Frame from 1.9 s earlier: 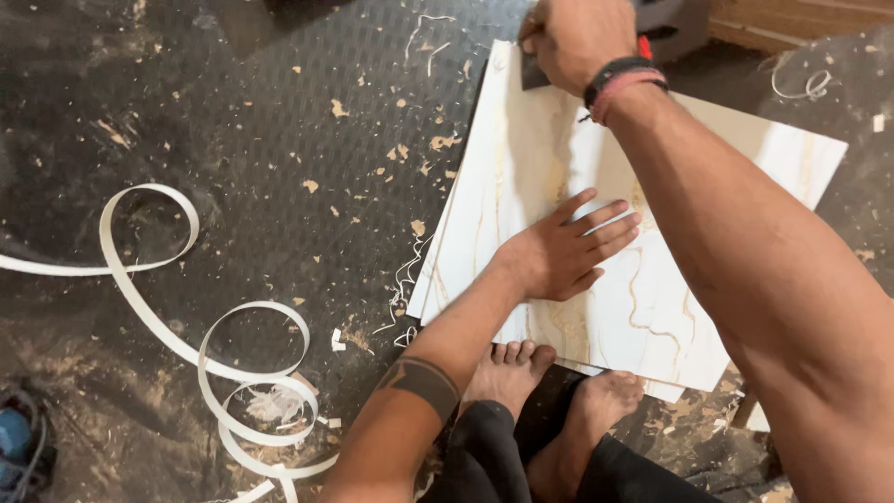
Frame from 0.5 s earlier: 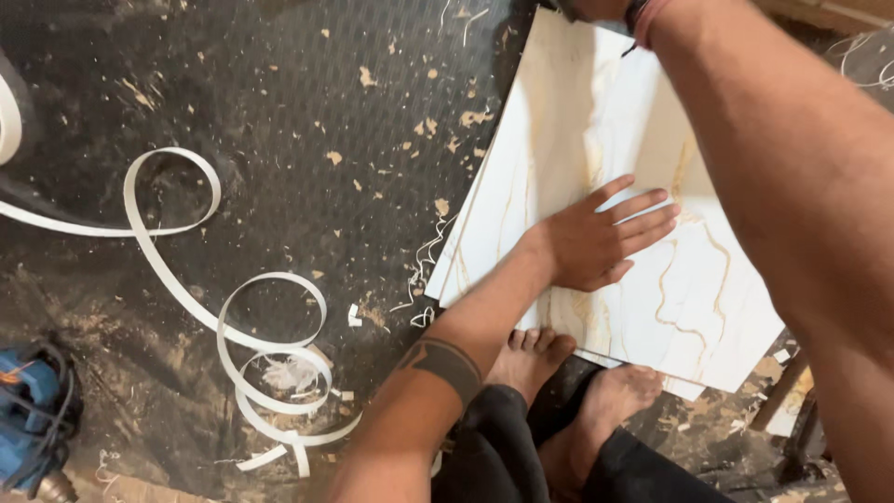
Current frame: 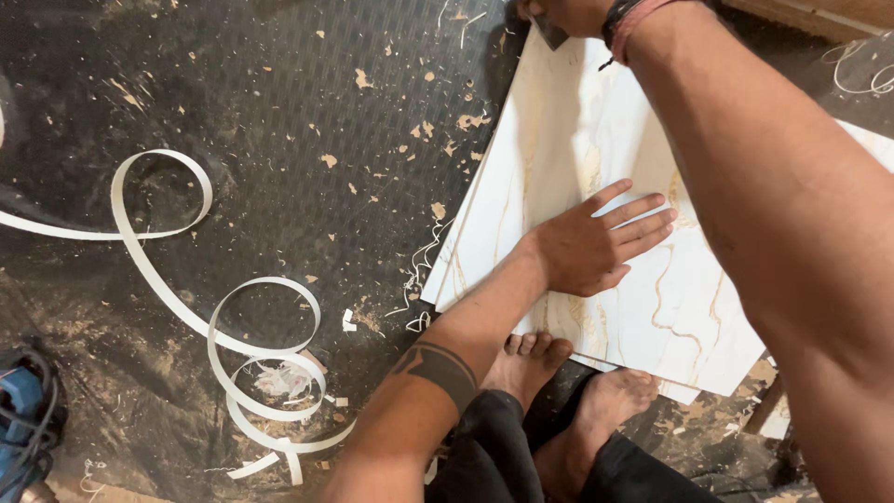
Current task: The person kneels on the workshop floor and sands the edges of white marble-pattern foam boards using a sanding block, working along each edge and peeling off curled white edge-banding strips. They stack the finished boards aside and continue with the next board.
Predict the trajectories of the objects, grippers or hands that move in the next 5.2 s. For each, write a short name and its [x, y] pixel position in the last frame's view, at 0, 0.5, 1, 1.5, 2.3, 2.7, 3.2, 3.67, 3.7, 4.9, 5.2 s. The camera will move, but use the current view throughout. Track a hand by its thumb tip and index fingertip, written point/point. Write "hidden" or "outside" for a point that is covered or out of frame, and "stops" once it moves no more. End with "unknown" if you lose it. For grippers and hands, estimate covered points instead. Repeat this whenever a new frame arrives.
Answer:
slotted flat metal blade: hidden hidden hidden [453, 49] [532, 107] [522, 37] [479, 128] [475, 148] [479, 145] [445, 237] [605, 162]
left hand: [622, 269]/[665, 228] [623, 272]/[668, 227] [641, 266]/[692, 219] [643, 272]/[679, 221] [633, 265]/[679, 223] [634, 266]/[663, 232] [639, 265]/[674, 215] [666, 270]/[691, 214] [666, 270]/[690, 214] [647, 259]/[690, 217] [663, 261]/[696, 217]

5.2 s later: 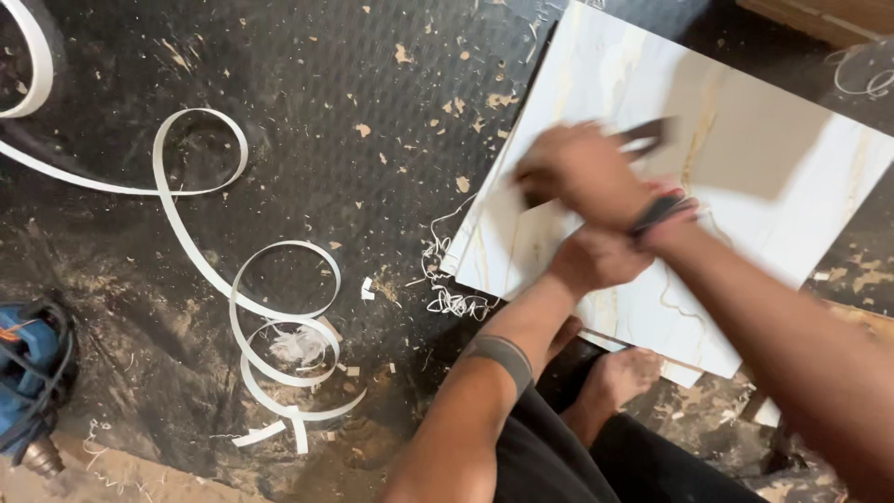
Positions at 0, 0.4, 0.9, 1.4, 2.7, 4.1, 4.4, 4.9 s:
slotted flat metal blade: [622, 148] [765, 291] [658, 383] [636, 400] hidden [641, 391] [639, 390] [671, 332]
large white marble-pattern board: [664, 189] [664, 189] [651, 213] [646, 211] [671, 181] [698, 128] stops
narrow white marble-pattern board: hidden outside outside outside outside [701, 216] [695, 237] [672, 244]
left hand: [668, 250]/[702, 208] [626, 245]/[663, 216] [480, 243]/[453, 193] [449, 266]/[457, 201] outside [588, 225]/[629, 113] [618, 249]/[653, 135] [616, 236]/[630, 122]
right hand: [529, 188]/[525, 185] [762, 260]/[755, 256] [663, 377]/[662, 374] [642, 363]/[695, 311] [686, 341]/[721, 312] [629, 383]/[675, 371] [626, 383]/[659, 389] [707, 290]/[696, 281]

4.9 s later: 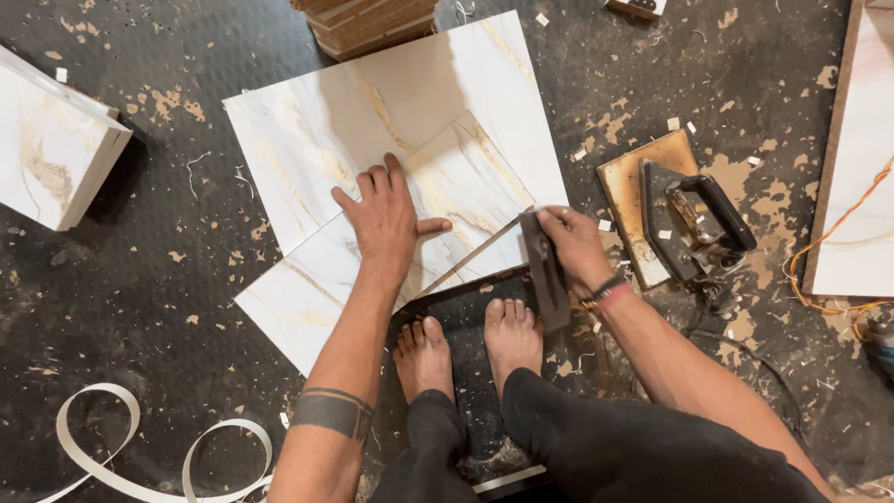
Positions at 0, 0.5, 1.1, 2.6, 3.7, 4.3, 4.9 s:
slotted flat metal blade: [545, 268] [544, 259] [550, 227] [509, 133] [582, 72] [603, 97] [458, 121]
narrow white marble-pattern board: [384, 249] [389, 244] [387, 243] [384, 252] [385, 252] [418, 231] [430, 227]
left hand: [453, 233]/[385, 159] [463, 235]/[420, 138] [466, 233]/[428, 138] [465, 240]/[440, 141] [485, 273]/[500, 237] [511, 275]/[533, 237] [509, 279]/[525, 239]
right hand: [545, 218]/[537, 216] [537, 209]/[541, 206] [546, 200]/[546, 195] [488, 117]/[483, 112] [509, 132]/[508, 134] [529, 149]/[533, 148] [401, 165]/[401, 166]

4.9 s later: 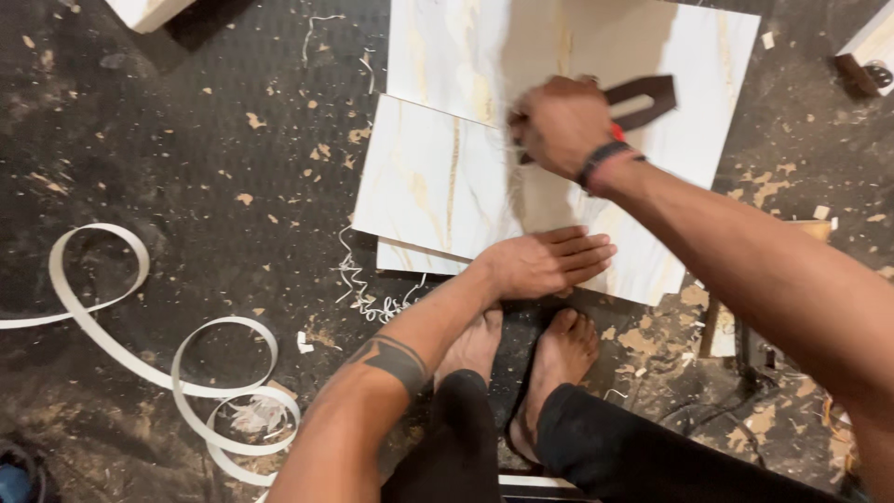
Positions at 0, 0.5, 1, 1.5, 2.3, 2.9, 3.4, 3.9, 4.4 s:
slotted flat metal blade: [617, 109] [505, 58] [589, 104] [515, 52] [442, 108] [387, 151] [639, 211] [624, 209] [616, 220]
narrow white marble-pattern board: [520, 203] [534, 195] [545, 202] [546, 198] [541, 186] [553, 191] [555, 184] [592, 252] [592, 252]
narrow white marble-pattern board with brown patch: [140, 10] [140, 10] [140, 10] [140, 10] [140, 10] [140, 10] [140, 10] [140, 10] outside
left hand: [569, 287]/[609, 257] [583, 278]/[612, 270] [548, 281]/[580, 217] [543, 271]/[582, 229] [550, 257]/[588, 236] [554, 268]/[597, 233] [554, 248]/[595, 210] [214, 21]/[209, 19] [147, 2]/[155, 11]
right hand: [522, 125]/[520, 125] [423, 85]/[414, 88] [493, 110]/[489, 117] [422, 85]/[416, 88] [407, 95]/[409, 98] [367, 238]/[366, 240] [633, 188]/[618, 165] [626, 189]/[615, 168] [619, 201]/[611, 186]

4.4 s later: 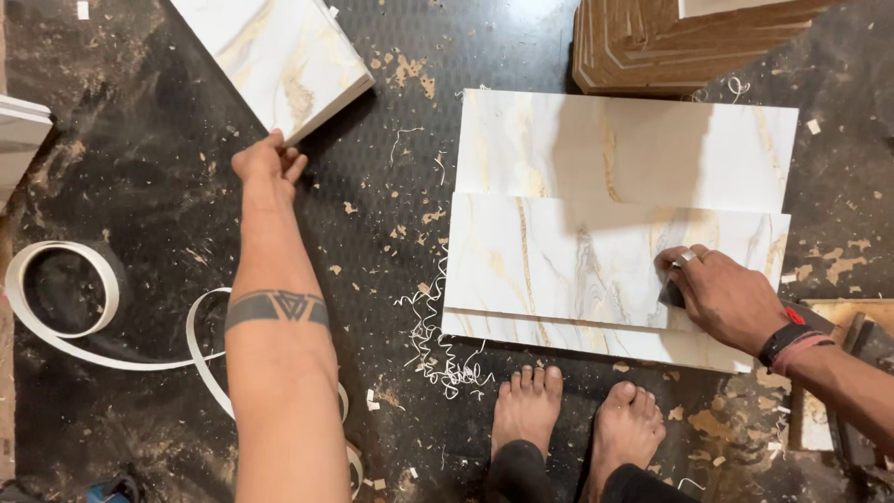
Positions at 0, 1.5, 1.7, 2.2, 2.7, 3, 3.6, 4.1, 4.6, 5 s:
slotted flat metal blade: [676, 293] [746, 302] [842, 361] [848, 395] [711, 385] [693, 388] [713, 372] [750, 330] [781, 240] [769, 244]
narrow white marble-pattern board with brown patch: [272, 49] [497, 236] [581, 252] [615, 256] [634, 260] [628, 254] [635, 255] [627, 252] [623, 253] [618, 251]
left hand: [280, 124]/[284, 129] [347, 241]/[323, 227] [419, 267]/[397, 246] [447, 253]/[425, 224] [614, 263]/[617, 179] [630, 256]/[613, 176] [629, 243]/[614, 180] [632, 247]/[616, 180] [632, 247]/[618, 179] [631, 254]/[618, 186]
right hand: [677, 275]/[668, 261] [619, 280]/[643, 275] [704, 282]/[728, 289] [733, 291]/[751, 293] [749, 336]/[730, 336] [729, 350]/[723, 341] [747, 330]/[747, 323] [767, 308]/[764, 300] [783, 205]/[780, 195] [782, 218]/[778, 211]

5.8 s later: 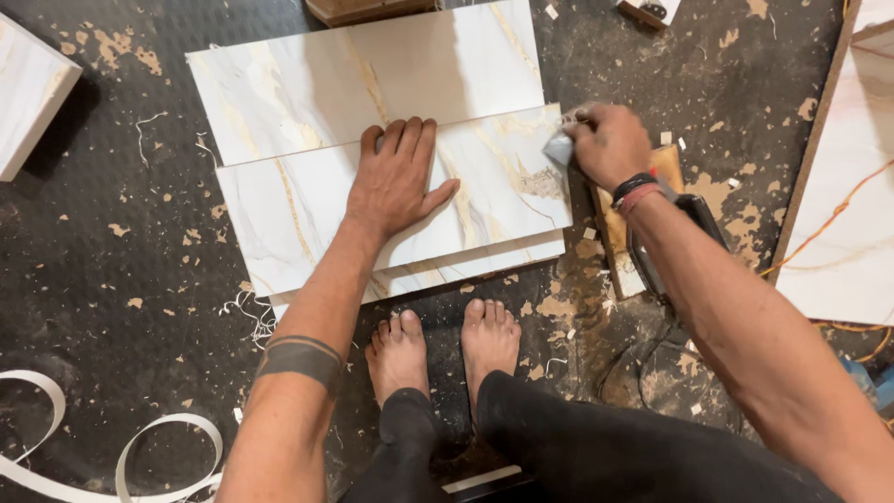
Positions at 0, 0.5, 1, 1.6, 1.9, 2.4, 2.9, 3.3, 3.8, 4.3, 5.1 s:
slotted flat metal blade: [563, 149] [562, 147] [566, 138] [673, 99] [675, 51] [476, 62] [380, 74] [348, 74] [304, 52] [285, 81] [256, 126]
narrow white marble-pattern board with brown patch: [397, 198] [398, 199] [399, 199] [398, 202] [411, 199] [431, 194] [465, 193] [458, 185] [452, 182] [445, 183] [461, 170]
left hand: [455, 182]/[426, 124] [454, 182]/[426, 125] [456, 181]/[429, 125] [456, 180]/[431, 125] [482, 235]/[485, 184] [490, 255]/[516, 208] [469, 251]/[485, 201] [453, 253]/[473, 207] [456, 245]/[480, 202] [458, 244]/[483, 204] [477, 242]/[492, 212]
right hand: [575, 127]/[571, 123] [571, 119]/[569, 115] [574, 112]/[569, 110] [568, 99]/[562, 103] [578, 94]/[576, 99] [422, 132]/[418, 127] [309, 133]/[310, 140] [286, 128]/[283, 138] [278, 138]/[283, 148] [257, 157]/[269, 155] [281, 222]/[290, 223]

